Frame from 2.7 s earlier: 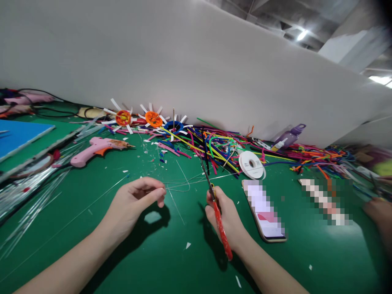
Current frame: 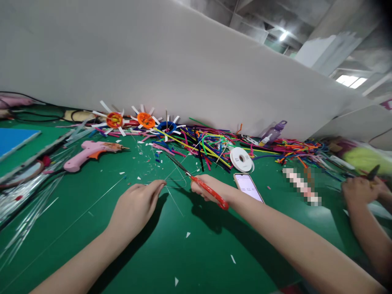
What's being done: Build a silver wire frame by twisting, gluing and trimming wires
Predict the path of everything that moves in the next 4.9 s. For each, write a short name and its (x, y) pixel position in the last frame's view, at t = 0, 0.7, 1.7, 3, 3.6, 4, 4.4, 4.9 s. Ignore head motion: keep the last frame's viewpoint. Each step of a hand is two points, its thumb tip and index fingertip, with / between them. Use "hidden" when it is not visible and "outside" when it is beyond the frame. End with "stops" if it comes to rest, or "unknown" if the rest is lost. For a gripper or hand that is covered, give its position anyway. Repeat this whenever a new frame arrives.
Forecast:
red and yellow scissors: (195, 180) (196, 183) (194, 180) (215, 179) (208, 184) (212, 183) (207, 177) (204, 179)
bent silver wire: (174, 183) (174, 183) (174, 184) (179, 182) (181, 182) (178, 182) (185, 182) (185, 182)
left hand: (163, 190)/(164, 186) (162, 192)/(163, 188) (162, 191)/(164, 186) (165, 194)/(163, 192) (165, 191)/(159, 197) (152, 187)/(147, 192) (164, 191)/(160, 192) (180, 206)/(183, 186)
right hand: (191, 189)/(202, 189) (192, 194)/(199, 193) (183, 184)/(193, 194) (206, 180)/(208, 189) (198, 190)/(202, 192) (202, 185)/(207, 189) (204, 186)/(209, 185) (204, 189)/(209, 188)

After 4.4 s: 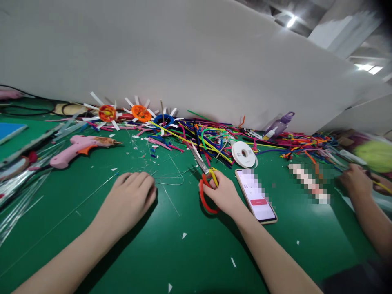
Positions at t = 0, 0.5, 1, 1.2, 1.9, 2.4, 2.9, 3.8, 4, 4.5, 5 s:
red and yellow scissors: (205, 174) (202, 176) (202, 177) (202, 176) (203, 175) (212, 167) (214, 165) (211, 167) (212, 164) (212, 159) (212, 153)
left hand: (156, 190)/(153, 190) (175, 206)/(179, 184) (177, 209)/(181, 185) (177, 209)/(180, 185) (177, 208)/(181, 185) (172, 201)/(173, 184) (171, 199)/(172, 184) (169, 197)/(172, 185) (169, 197)/(172, 186) stops
right hand: (201, 184)/(207, 182) (201, 187)/(208, 185) (201, 190)/(207, 186) (201, 190)/(208, 187) (203, 187)/(211, 186) (213, 177)/(220, 178) (215, 177)/(222, 178) (212, 175)/(217, 176) (212, 172)/(217, 174) (212, 164)/(217, 169) (216, 156)/(215, 160)

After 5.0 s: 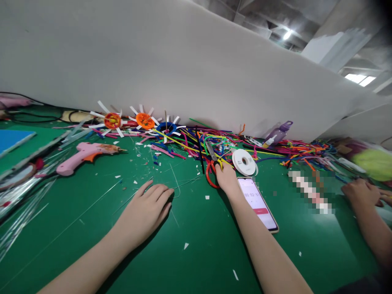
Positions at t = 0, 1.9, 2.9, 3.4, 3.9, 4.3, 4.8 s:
right hand: (218, 165)/(216, 168) (207, 168)/(212, 158) (201, 172)/(205, 162) (201, 172)/(204, 163) (200, 173)/(201, 166) (192, 182)/(188, 181) (179, 196)/(176, 194)

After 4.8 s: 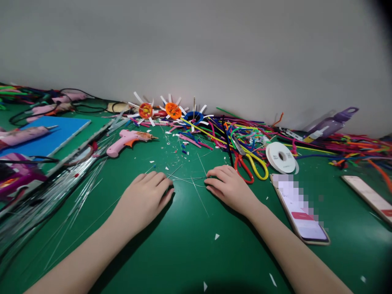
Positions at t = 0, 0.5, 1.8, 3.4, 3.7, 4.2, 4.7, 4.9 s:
left hand: (172, 191)/(170, 188) (179, 193)/(181, 190) (166, 167)/(173, 167) (90, 141)/(72, 154) (84, 153)/(77, 157) (82, 159)/(75, 163) unknown

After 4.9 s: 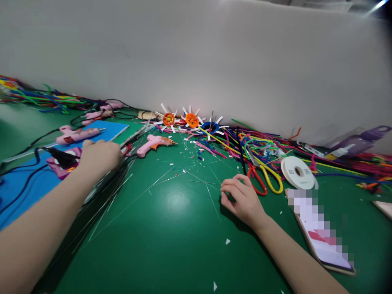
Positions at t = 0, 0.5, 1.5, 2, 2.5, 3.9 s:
red-rimmed tape roll: (124, 151) (127, 151) (124, 141) (123, 136) stops

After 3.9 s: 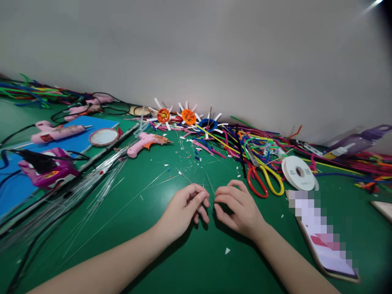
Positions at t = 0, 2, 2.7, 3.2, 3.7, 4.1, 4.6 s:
bent silver wire: (211, 190) (218, 186) (219, 188) (219, 186) (225, 185) stops
long straight silver wire: (127, 205) (127, 205) (127, 205) (127, 205) (127, 205) (127, 205) (162, 175)
right hand: (219, 204)/(216, 202) (224, 184)/(222, 189) (225, 184)/(223, 190) (229, 182)/(226, 188) (235, 185)/(229, 188) (236, 184)/(231, 188) (232, 186)/(227, 189)

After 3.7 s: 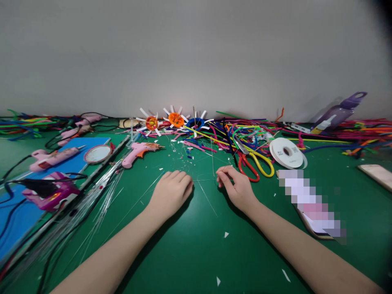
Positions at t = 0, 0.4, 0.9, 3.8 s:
long straight silver wire: (130, 209) (130, 209) (156, 179) hidden
left hand: (192, 183)/(189, 185) (156, 184)/(151, 183) (150, 187)/(148, 194) unknown

